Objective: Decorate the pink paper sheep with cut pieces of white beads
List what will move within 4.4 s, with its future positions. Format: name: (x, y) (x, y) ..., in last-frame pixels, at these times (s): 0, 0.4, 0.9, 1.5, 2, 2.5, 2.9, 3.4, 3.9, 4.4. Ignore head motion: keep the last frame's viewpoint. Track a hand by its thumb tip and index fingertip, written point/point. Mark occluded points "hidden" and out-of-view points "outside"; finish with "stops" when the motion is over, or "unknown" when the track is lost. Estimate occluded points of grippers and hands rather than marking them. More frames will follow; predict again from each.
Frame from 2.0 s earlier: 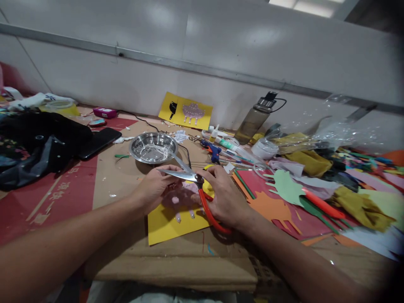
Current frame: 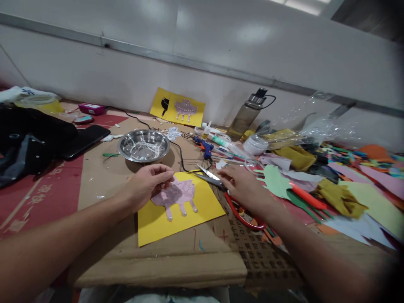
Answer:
left hand: (176, 172)/(172, 177) (172, 167)/(168, 171) stops
right hand: (222, 177)/(216, 176) (214, 176)/(212, 180) (199, 184)/(196, 186) (188, 189)/(186, 191) (191, 187)/(188, 188) (188, 190)/(186, 192) (187, 189)/(187, 192) (187, 189)/(187, 192) (189, 189)/(188, 193) (190, 192)/(188, 196)

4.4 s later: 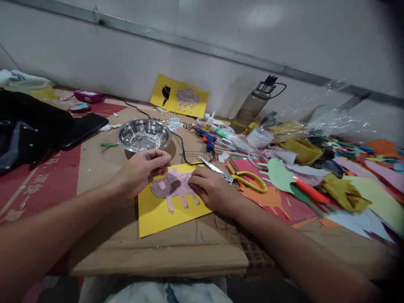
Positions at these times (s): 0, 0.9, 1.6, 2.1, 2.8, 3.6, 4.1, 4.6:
large scissors with red and yellow handles: (229, 178) (229, 178) (229, 178) (229, 178) (229, 178) (229, 180) (228, 165) (192, 169)
short string of white beads: (169, 165) (179, 172) (185, 183) (187, 184) (189, 177) (174, 158) (173, 156) (166, 161)
left hand: (173, 157)/(169, 162) (184, 170)/(179, 173) (188, 184)/(182, 186) (190, 186)/(184, 186) (190, 180)/(186, 184) (175, 159)/(171, 162) (175, 157)/(169, 162) (174, 158)/(168, 160)
right hand: (192, 183)/(189, 188) (189, 177)/(188, 174) (188, 184)/(186, 185) (188, 183)/(187, 184) (188, 176)/(190, 178) (242, 196)/(232, 173) (224, 178)/(218, 154) (188, 188)/(186, 166)

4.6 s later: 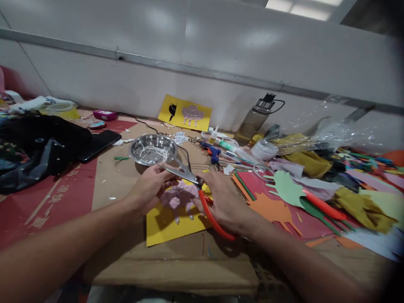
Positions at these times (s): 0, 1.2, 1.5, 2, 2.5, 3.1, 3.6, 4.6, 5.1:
large scissors with red and yellow handles: (198, 182) (199, 186) (211, 184) (231, 188) (229, 191) stops
short string of white beads: (175, 173) (177, 177) (182, 179) (185, 182) (185, 183) (181, 174) (179, 172) (179, 172) (182, 177)
left hand: (182, 171)/(177, 172) (184, 178)/(182, 176) (182, 176)/(178, 179) (188, 181)/(181, 184) (189, 182)/(183, 186) (180, 170)/(176, 174) (179, 168)/(173, 171) (179, 168)/(174, 172) (183, 174)/(178, 178)
right hand: (195, 200)/(193, 178) (190, 203)/(191, 182) (206, 199)/(207, 179) (235, 197)/(226, 177) (230, 185)/(226, 178) (219, 176)/(218, 180) (197, 191)/(194, 193) (198, 193)/(194, 192) (194, 194)/(192, 197)

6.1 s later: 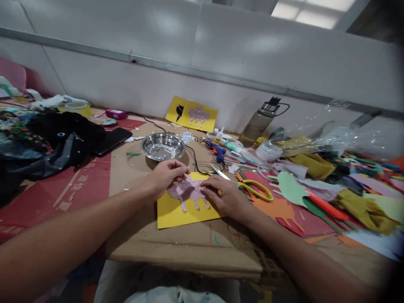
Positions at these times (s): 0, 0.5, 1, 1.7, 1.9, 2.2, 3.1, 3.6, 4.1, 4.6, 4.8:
large scissors with red and yellow handles: (237, 184) (237, 184) (236, 185) (242, 167) (221, 166) (210, 174) (210, 180) (220, 177) (235, 185) (233, 187) (242, 190)
short string of white beads: (187, 171) (191, 170) (185, 159) (186, 161) (186, 161) (187, 167) (190, 175) stops
left hand: (190, 168)/(187, 171) (193, 168)/(190, 173) (186, 158)/(184, 162) (189, 161)/(185, 165) (190, 162)/(187, 165) (192, 166)/(189, 167) (197, 174)/(193, 178) stops
right hand: (204, 189)/(199, 189) (215, 176)/(212, 175) (245, 201)/(240, 186) (236, 178)/(232, 158) (220, 179)/(212, 154) (209, 187)/(202, 167) (209, 190)/(202, 173) (219, 186)/(213, 171) (237, 193)/(229, 177) (241, 200)/(232, 181) (239, 193)/(233, 183)

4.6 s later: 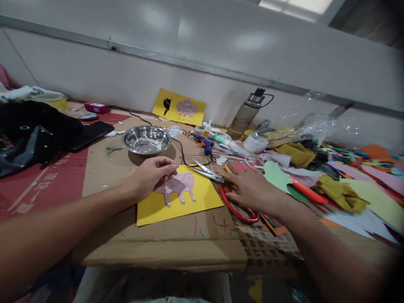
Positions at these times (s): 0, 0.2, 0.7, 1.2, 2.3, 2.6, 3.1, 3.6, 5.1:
short string of white beads: (177, 167) (174, 165) (167, 153) (168, 153) (167, 153) (168, 153) (182, 168) (184, 173) (166, 149)
left hand: (181, 167)/(176, 170) (179, 164)/(175, 167) (170, 153)/(167, 156) (170, 154)/(167, 157) (169, 153)/(167, 157) (170, 154)/(167, 158) (181, 168)/(180, 168) (189, 176)/(184, 174) (168, 151)/(165, 155)
right hand: (228, 192)/(220, 173) (226, 184)/(220, 175) (208, 170)/(207, 172) (204, 172)/(201, 174) (186, 184)/(183, 187) (188, 181)/(184, 183) (187, 173)/(185, 172) (186, 175)/(184, 177) (231, 194)/(222, 171)

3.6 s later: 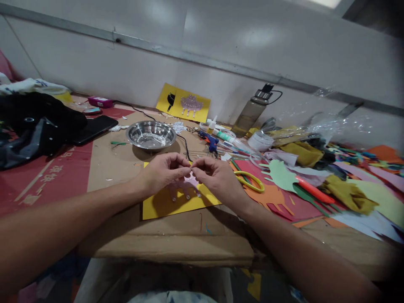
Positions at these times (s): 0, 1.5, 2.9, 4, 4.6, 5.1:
large scissors with red and yellow handles: (236, 176) (228, 176) (198, 165) (197, 164) (199, 166) (207, 163)
short string of white beads: (191, 168) (172, 143) (167, 148) (168, 149) (171, 152) (174, 151)
left hand: (195, 171)/(190, 169) (175, 145)/(171, 149) (182, 154)/(181, 152) (185, 153)/(181, 152) (182, 158)/(181, 154) (178, 151)/(173, 154)
right hand: (192, 170)/(189, 172) (236, 191)/(227, 168) (187, 180)/(192, 161) (187, 181)/(190, 162) (189, 180)/(190, 163) (198, 177)/(200, 159)

